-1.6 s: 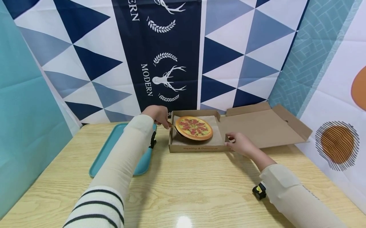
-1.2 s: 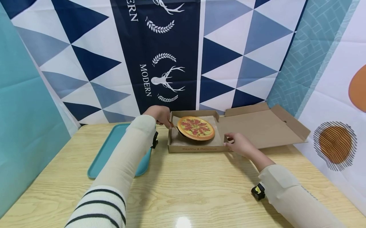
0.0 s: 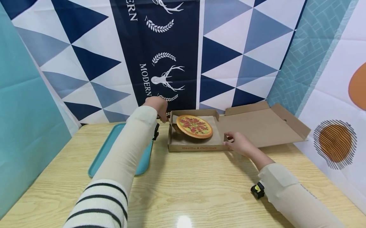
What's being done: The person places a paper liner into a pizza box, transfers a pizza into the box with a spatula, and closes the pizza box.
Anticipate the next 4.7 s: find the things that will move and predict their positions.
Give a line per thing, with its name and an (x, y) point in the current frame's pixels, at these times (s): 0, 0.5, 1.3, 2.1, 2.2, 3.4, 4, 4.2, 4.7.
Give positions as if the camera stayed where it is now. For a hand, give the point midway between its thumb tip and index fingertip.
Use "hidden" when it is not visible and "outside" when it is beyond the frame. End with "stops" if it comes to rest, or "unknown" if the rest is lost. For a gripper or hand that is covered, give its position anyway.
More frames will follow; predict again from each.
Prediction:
metal spatula with wooden handle: (172, 124) (166, 127) (160, 126) (162, 125) (161, 125) (149, 126) (140, 134) (137, 136) (121, 144)
left hand: (167, 120) (160, 119) (156, 115) (154, 105) unknown

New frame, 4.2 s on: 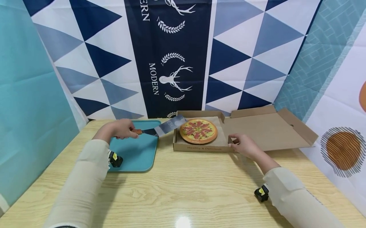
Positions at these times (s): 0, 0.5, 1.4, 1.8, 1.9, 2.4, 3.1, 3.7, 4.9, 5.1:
metal spatula with wooden handle: (148, 132) (131, 139) (108, 152) (107, 152) (106, 152) (106, 151) stops
left hand: (141, 138) (125, 146) (104, 159) (104, 159) (102, 159) (106, 154) (135, 145) (159, 143) (180, 130) (179, 128)
right hand: (235, 141) (236, 140) (236, 140) (235, 140) (235, 140) (236, 140) (236, 140) (239, 141) (290, 144) (292, 142)

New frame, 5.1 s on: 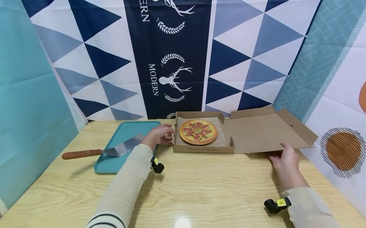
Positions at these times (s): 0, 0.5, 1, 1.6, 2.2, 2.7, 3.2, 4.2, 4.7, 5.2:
cardboard pizza box: (225, 132) (224, 131) (224, 131) (225, 134) (223, 135) (220, 135) (218, 135) (214, 133) stops
left hand: (179, 129) (182, 129) (182, 130) (181, 134) (179, 141) (178, 145) (179, 151) (168, 140) (169, 127) (170, 131)
right hand: (292, 143) (287, 137) unknown

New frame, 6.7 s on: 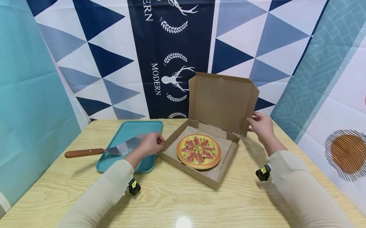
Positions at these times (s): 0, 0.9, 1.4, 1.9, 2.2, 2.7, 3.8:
left hand: (169, 145) (170, 156) (172, 159) (175, 141) (175, 113) (180, 106) (179, 96)
right hand: (255, 115) (242, 111) (237, 111) (237, 111) (237, 112) (239, 111) (239, 104)

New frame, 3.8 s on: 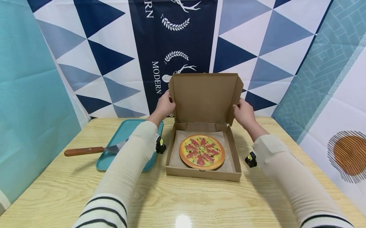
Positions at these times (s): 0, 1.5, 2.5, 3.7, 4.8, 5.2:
cardboard pizza box: (203, 132) (203, 132) (203, 131) (203, 134) (201, 139) (202, 140)
left hand: (180, 95) (177, 92) (179, 105) (180, 124) (180, 147) (182, 144)
right hand: (240, 104) (246, 97) (239, 106) (236, 126) (234, 148) (233, 146)

